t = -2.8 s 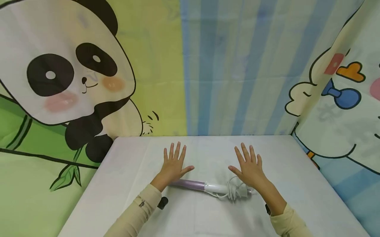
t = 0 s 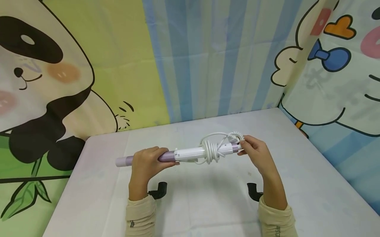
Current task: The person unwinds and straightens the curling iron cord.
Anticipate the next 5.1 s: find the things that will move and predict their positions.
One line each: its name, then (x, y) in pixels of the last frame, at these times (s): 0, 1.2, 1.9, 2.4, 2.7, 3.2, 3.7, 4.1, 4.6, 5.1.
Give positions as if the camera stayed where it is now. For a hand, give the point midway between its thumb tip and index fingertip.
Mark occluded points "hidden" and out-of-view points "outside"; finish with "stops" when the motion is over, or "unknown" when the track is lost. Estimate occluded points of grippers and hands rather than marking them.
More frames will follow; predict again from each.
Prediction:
purple and white curling iron with white cord: (185, 155) (185, 156) (182, 157) (180, 156) (180, 156) (181, 158) (181, 161) (176, 152) (176, 152) (179, 158)
right hand: (237, 141) (235, 143) (233, 145) (223, 143) (218, 145) (234, 139) (241, 139) (231, 154) (217, 168) (231, 147)

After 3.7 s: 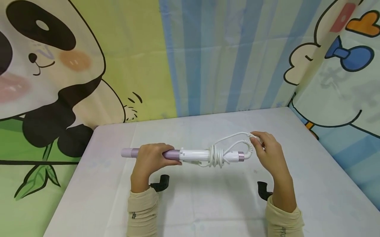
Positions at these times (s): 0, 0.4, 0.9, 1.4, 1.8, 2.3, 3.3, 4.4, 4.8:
purple and white curling iron with white cord: (188, 155) (184, 146) (184, 146) (187, 152) (190, 156) (186, 150) (174, 140) (178, 142) (179, 142)
left hand: (175, 159) (172, 153) (171, 152) (173, 159) (177, 161) (173, 157) (163, 148) (167, 148) (167, 149)
right hand: (250, 137) (239, 151) (225, 165) (241, 144) (262, 131) (263, 133) (281, 143) (278, 153) (276, 147)

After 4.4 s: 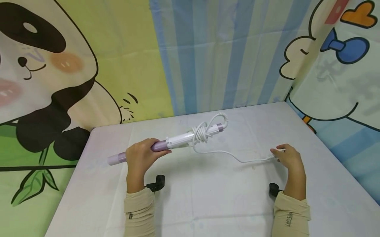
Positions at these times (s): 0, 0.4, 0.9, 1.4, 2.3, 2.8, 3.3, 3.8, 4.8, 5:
right hand: (274, 149) (272, 143) (242, 136) (217, 156) (214, 168) (222, 149) (237, 140) (235, 153) (250, 136) (258, 131)

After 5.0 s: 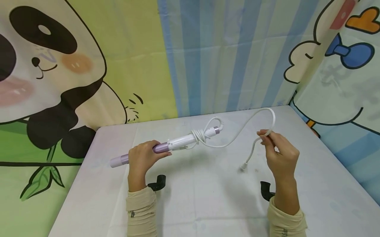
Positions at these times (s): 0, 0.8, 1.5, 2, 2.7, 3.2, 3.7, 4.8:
purple and white curling iron with white cord: (175, 144) (179, 152) (173, 147) (171, 146) (171, 146) (173, 146) (176, 149) (177, 147)
right hand: (261, 134) (299, 127) (311, 129) (289, 146) (243, 145) (232, 145) (238, 140) (230, 153)

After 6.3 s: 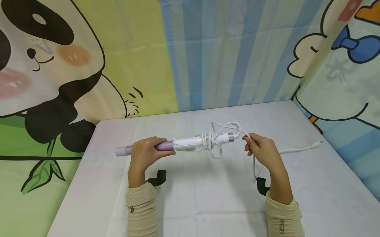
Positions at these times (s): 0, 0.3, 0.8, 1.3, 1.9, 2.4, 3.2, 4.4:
purple and white curling iron with white cord: (180, 144) (177, 140) (177, 141) (180, 145) (170, 146) (171, 155) (161, 138) (171, 134)
left hand: (168, 149) (166, 147) (166, 148) (168, 151) (159, 152) (159, 162) (150, 147) (160, 141)
right hand: (243, 141) (236, 153) (231, 161) (242, 154) (269, 134) (302, 123) (277, 125) (207, 148)

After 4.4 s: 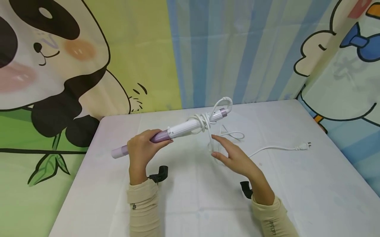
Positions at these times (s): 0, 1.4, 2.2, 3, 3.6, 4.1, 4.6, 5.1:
purple and white curling iron with white cord: (175, 131) (182, 142) (183, 138) (188, 142) (174, 131) (167, 127) (175, 130) (176, 130)
left hand: (165, 138) (171, 146) (172, 144) (175, 147) (163, 138) (158, 135) (165, 136) (166, 136)
right hand: (212, 146) (250, 132) (225, 160) (262, 125) (290, 123) (286, 126) (248, 134) (216, 148)

